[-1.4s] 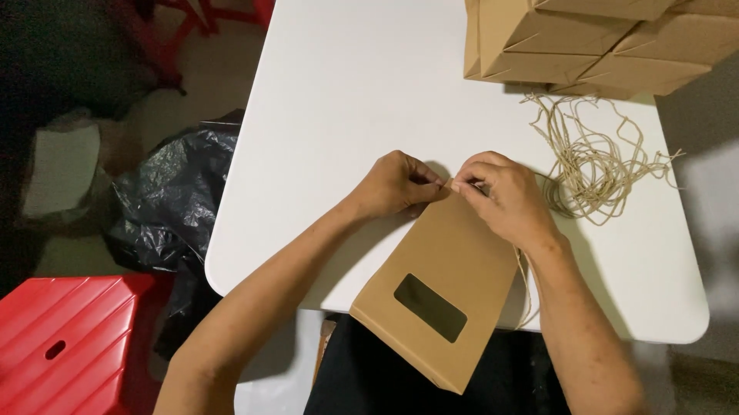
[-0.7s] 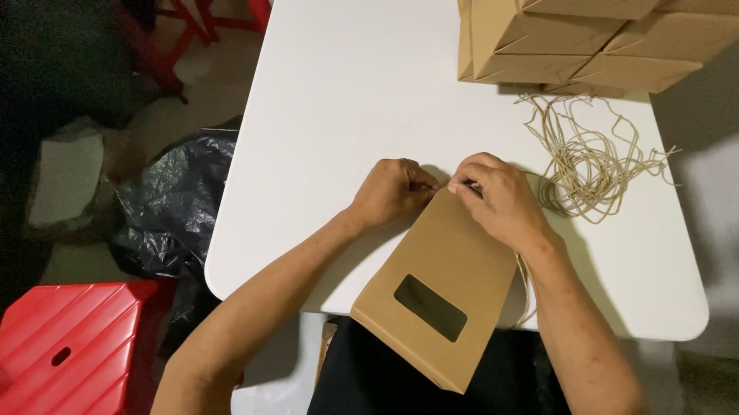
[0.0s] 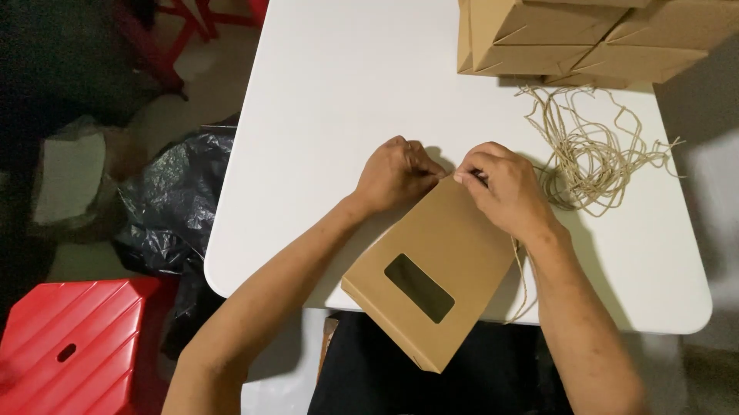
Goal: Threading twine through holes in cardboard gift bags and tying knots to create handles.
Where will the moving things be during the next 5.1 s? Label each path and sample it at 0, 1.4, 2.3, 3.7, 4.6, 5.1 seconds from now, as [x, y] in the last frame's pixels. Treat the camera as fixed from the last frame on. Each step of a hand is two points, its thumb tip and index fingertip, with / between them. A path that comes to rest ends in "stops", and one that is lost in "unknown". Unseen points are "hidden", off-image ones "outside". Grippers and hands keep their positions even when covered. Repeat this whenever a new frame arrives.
brown cardboard gift bag with window: [436, 267] [424, 262] [443, 260] [370, 379] [302, 345] [271, 348]
single piece of twine: [521, 271] [521, 268] [511, 231] [395, 332] [374, 335] [395, 334]
left hand: [439, 180]/[447, 177] [446, 180]/[443, 179] [397, 128]/[402, 132] [306, 308]/[303, 347] [214, 316]/[221, 342] [187, 326]/[184, 336]
right hand: [464, 178]/[465, 176] [469, 187]/[467, 181] [458, 181]/[461, 169] [466, 368]/[461, 368] [571, 370]/[563, 356] [643, 379]/[647, 371]

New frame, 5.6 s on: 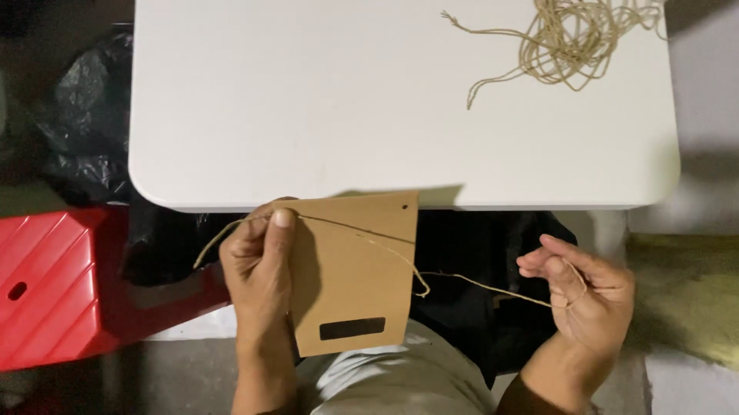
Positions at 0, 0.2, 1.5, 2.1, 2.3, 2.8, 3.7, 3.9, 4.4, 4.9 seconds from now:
brown cardboard gift bag with window: [351, 272] [355, 270] [365, 265] [372, 262] [373, 258] [410, 266] [390, 305] [403, 311] [439, 86] [440, 99]
single piece of twine: [410, 265] [422, 242] [386, 227] [387, 230] [390, 233] [433, 284] [511, 345] [503, 310] [484, 225] [528, 172]
left hand: [281, 212]/[296, 229] [293, 211]/[304, 233] [310, 209]/[315, 241] [330, 230]/[337, 224] [333, 243]/[352, 226] [354, 294]/[377, 273] [343, 403]/[372, 387] outside/[411, 413] [400, 184]/[426, 176] [344, 186]/[370, 167]
right hand: [552, 265]/[549, 241] [552, 272]/[532, 239] [440, 215]/[465, 208] [438, 204]/[440, 211] [433, 210]/[438, 206] [467, 250]/[500, 222] [557, 320]/[534, 332] [702, 332]/[666, 351] [539, 144]/[520, 139] [427, 176]/[424, 172]

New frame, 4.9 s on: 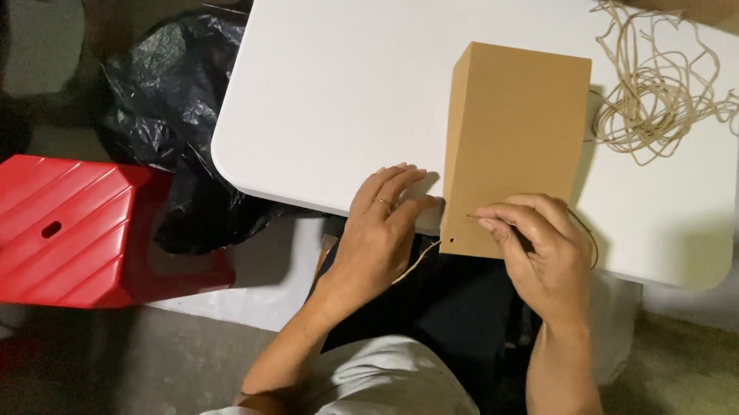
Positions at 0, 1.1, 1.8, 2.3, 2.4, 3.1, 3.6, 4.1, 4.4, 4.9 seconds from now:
brown cardboard gift bag with window: [515, 148] [516, 131] [515, 140] [515, 140] [515, 139] [518, 139] [521, 137] [524, 137] [526, 136] [538, 136]
single piece of twine: [589, 236] [622, 232] [642, 234] [648, 230] [648, 229] [651, 225] [652, 222] [652, 222] [655, 222] [668, 220]
left hand: [402, 208]/[432, 195] [449, 226]/[455, 212] [454, 228]/[457, 222] [453, 225]/[456, 220] [448, 225]/[457, 221] [458, 232]/[461, 220] [453, 229]/[461, 218] [457, 227]/[461, 219] [462, 226]/[461, 224] [462, 224]/[476, 219]
right hand: [484, 215]/[482, 211] [496, 229]/[489, 228] [497, 236]/[490, 238] [501, 229]/[497, 242] [494, 228]/[494, 240] [479, 235]/[489, 231] [484, 233]/[488, 231] [481, 236]/[484, 232] [480, 235]/[481, 226] [490, 229]/[490, 227]

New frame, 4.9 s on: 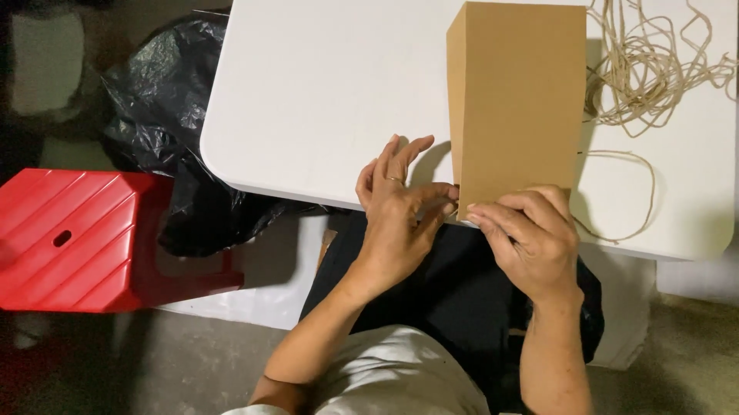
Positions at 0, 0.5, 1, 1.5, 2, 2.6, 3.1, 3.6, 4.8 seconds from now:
brown cardboard gift bag with window: [518, 111] [522, 104] [523, 102] [521, 88] [503, 87] [508, 86] [503, 89] [497, 97] [522, 93]
single piece of twine: [651, 184] [651, 175] [651, 174] [636, 175] [627, 166] [428, 186] [429, 189] [429, 191] [433, 201]
left hand: [448, 205]/[461, 199] [431, 194]/[455, 198] [453, 196]/[455, 190] [428, 178]/[435, 175] [410, 181]/[417, 173] [402, 180]/[411, 180] [419, 219]/[423, 205] [421, 190]/[427, 191] [392, 171]/[398, 177]
right hand: [476, 208]/[476, 206] [486, 196]/[482, 196] [482, 192]/[482, 197] [451, 191]/[455, 162] [440, 176]/[441, 172] [441, 181]/[444, 186] [442, 186]/[449, 186] [435, 197]/[440, 192] [471, 202]/[458, 178]

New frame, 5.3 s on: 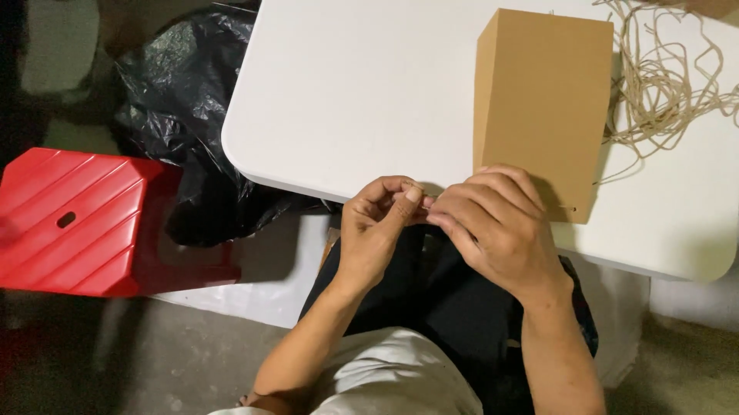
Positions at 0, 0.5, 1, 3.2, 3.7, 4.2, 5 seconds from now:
single piece of twine: [426, 201] [438, 198] [443, 202] [401, 212] [405, 211] [439, 202] [461, 200]
left hand: [414, 192]/[421, 190] [440, 202]/[441, 192] [439, 207]/[440, 196] [302, 220]/[301, 224] [311, 222]/[312, 224] [399, 226]/[398, 222] [460, 246]/[443, 245]
right hand: [428, 206]/[439, 209] [433, 202]/[447, 196] [437, 205]/[460, 194] unknown

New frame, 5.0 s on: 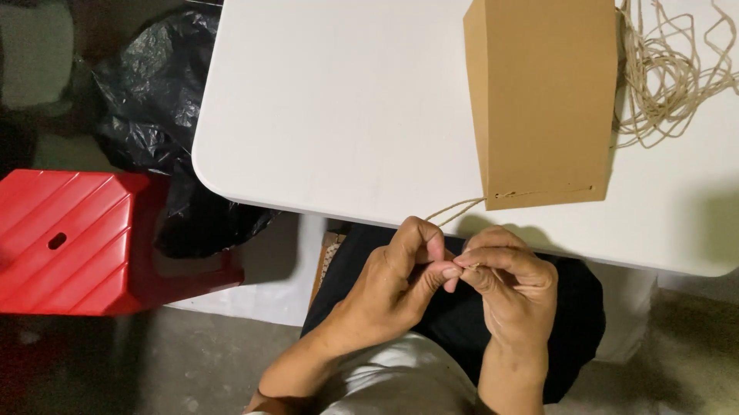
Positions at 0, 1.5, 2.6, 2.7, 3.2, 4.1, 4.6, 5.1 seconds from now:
single piece of twine: [453, 212] [466, 233] [476, 227] [475, 227] [473, 228] [452, 233] [477, 242] [453, 228]
left hand: [452, 267]/[435, 263] [444, 271]/[446, 269] [465, 264]/[469, 271] [464, 264]/[470, 269] [460, 244]/[458, 240] [452, 236]/[448, 232] [435, 233]/[438, 232] [447, 238]/[440, 226]
right hand: [465, 269]/[463, 260] [464, 276]/[465, 273] [471, 258]/[472, 246] [470, 258]/[471, 246] [457, 256]/[465, 242] [458, 235]/[459, 227] [468, 251]/[463, 242] [451, 240]/[460, 229]

